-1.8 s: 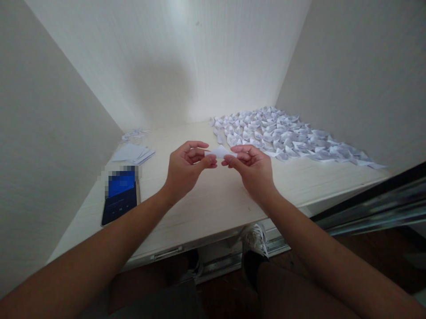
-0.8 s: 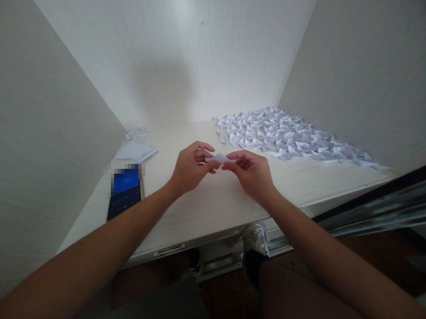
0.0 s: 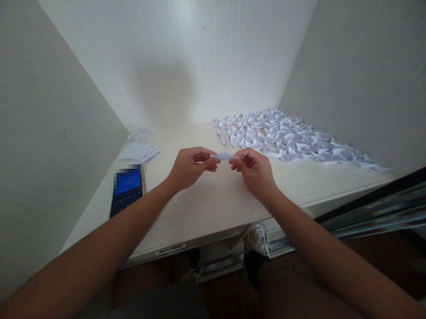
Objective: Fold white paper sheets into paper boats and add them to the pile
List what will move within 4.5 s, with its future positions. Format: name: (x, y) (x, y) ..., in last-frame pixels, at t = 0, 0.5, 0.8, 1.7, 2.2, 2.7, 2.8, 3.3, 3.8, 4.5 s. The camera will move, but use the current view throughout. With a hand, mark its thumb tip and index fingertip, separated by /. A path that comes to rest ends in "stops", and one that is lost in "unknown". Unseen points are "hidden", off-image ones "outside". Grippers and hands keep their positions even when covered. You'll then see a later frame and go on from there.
folded white paper: (224, 157) (227, 153) (226, 155) (223, 161) (221, 165) (222, 163) (221, 163) (223, 168) stops
left hand: (222, 160)/(217, 156) (219, 152)/(217, 152) (217, 150)/(216, 152) (217, 155)/(213, 158) (219, 161)/(214, 157) (219, 161)/(218, 158) (219, 163)/(218, 160) (222, 168)/(221, 169) (221, 164)/(218, 161) (221, 165)/(219, 160)
right hand: (230, 159)/(234, 160) (235, 156)/(238, 156) (241, 156)/(240, 156) (234, 159)/(234, 160) (227, 163)/(230, 160) (228, 162)/(228, 160) (225, 164)/(224, 164) (224, 168)/(222, 172) (229, 161)/(224, 163) (227, 164)/(226, 161)

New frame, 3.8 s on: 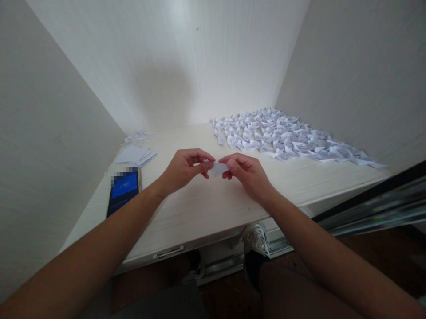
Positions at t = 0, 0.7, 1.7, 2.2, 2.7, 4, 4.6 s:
folded white paper: (218, 168) (218, 168) (220, 166) (222, 165) (224, 172) (220, 173) (224, 177)
left hand: (216, 165)/(214, 162) (216, 165)/(214, 160) (216, 158)/(212, 160) (216, 160)/(214, 169) (219, 169)/(217, 176) (214, 168)/(209, 176) (223, 175)/(221, 182)
right hand: (224, 161)/(219, 164) (222, 164)/(221, 162) (225, 165)/(223, 162) (228, 162)/(229, 168) (229, 165)/(230, 175) (226, 166)/(232, 176) (228, 170)/(230, 175)

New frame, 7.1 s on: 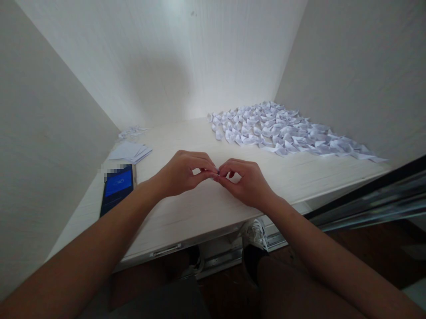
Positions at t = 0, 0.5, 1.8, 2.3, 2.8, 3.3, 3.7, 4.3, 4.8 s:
folded white paper: (217, 174) (220, 166) (218, 161) (222, 161) (225, 166) (226, 164) (223, 166) (222, 163) (222, 162)
left hand: (219, 174)/(219, 176) (221, 168)/(220, 166) (223, 166)/(216, 157) (225, 165)/(220, 155) (225, 178)/(227, 159) (227, 172)/(226, 157) (226, 175)/(225, 160) (225, 165)/(215, 161) (225, 165)/(220, 161)
right hand: (214, 176)/(219, 179) (217, 168)/(225, 167) (220, 163)/(225, 167) (222, 164)/(227, 161) (224, 163)/(230, 167) (228, 162)/(229, 158) (223, 161)/(228, 160) (223, 165)/(222, 158) (223, 165)/(225, 160)

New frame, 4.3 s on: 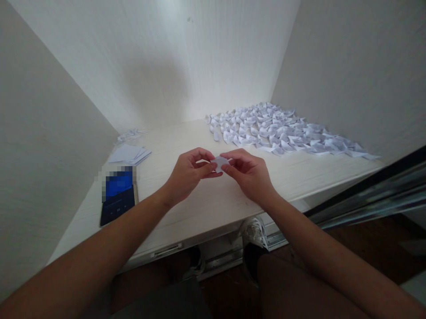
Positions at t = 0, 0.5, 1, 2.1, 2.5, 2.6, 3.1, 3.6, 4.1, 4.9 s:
left hand: (222, 164)/(213, 162) (223, 165)/(218, 161) (220, 164)/(219, 159) (223, 164)/(218, 157) (225, 164)/(216, 159) (225, 164)/(215, 158) (223, 163)/(211, 154) (226, 166)/(213, 162) (228, 168)/(214, 165) (224, 166)/(222, 158)
right hand: (221, 165)/(220, 158) (221, 165)/(223, 160) (224, 163)/(220, 161) (223, 164)/(230, 157) (222, 163)/(225, 161) (222, 162)/(225, 161) (219, 163)/(222, 167) (218, 164)/(223, 171) (220, 165)/(225, 168) (222, 163)/(221, 160)

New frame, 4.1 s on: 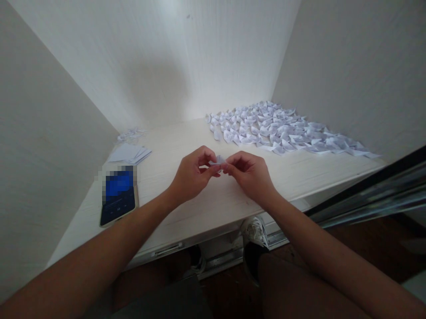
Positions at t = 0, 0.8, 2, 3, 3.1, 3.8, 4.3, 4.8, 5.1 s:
folded white paper: (219, 161) (220, 161) (221, 160) (219, 161) (219, 161) (223, 163) (220, 163) (222, 170) (223, 165)
left hand: (228, 167)/(214, 164) (225, 165)/(223, 157) (225, 166)/(224, 156) (222, 164)/(221, 160) (222, 164)/(221, 160) (223, 165)/(222, 163) (223, 165)/(222, 166) (223, 166)/(220, 172) (222, 166)/(223, 158)
right hand: (220, 164)/(226, 167) (223, 162)/(221, 159) (222, 163)/(223, 158) (223, 160)/(224, 163) (223, 160)/(225, 163) (224, 160)/(226, 163) (223, 161)/(224, 167) (223, 164)/(224, 170) (224, 159)/(227, 164)

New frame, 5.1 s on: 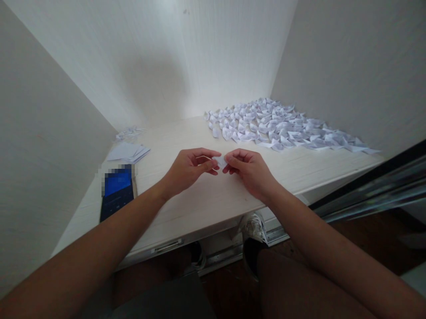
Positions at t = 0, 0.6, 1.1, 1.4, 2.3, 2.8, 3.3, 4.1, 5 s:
folded white paper: (221, 162) (221, 154) (220, 151) (219, 155) (218, 157) (217, 158) (218, 155) (220, 155) (217, 165)
left hand: (220, 163)/(222, 155) (218, 152)/(216, 151) (214, 150)/(216, 149) (214, 150)/(215, 148) (215, 153)/(213, 148) (217, 157)/(216, 149) (215, 158)/(212, 146) (218, 152)/(218, 150) (216, 166)/(215, 159)
right hand: (222, 155)/(225, 161) (225, 155)/(224, 152) (228, 149)/(225, 150) (227, 154)/(226, 150) (226, 156)/(226, 150) (222, 157)/(222, 152) (224, 154)/(223, 149) (224, 155)/(225, 150) (216, 166)/(217, 160)

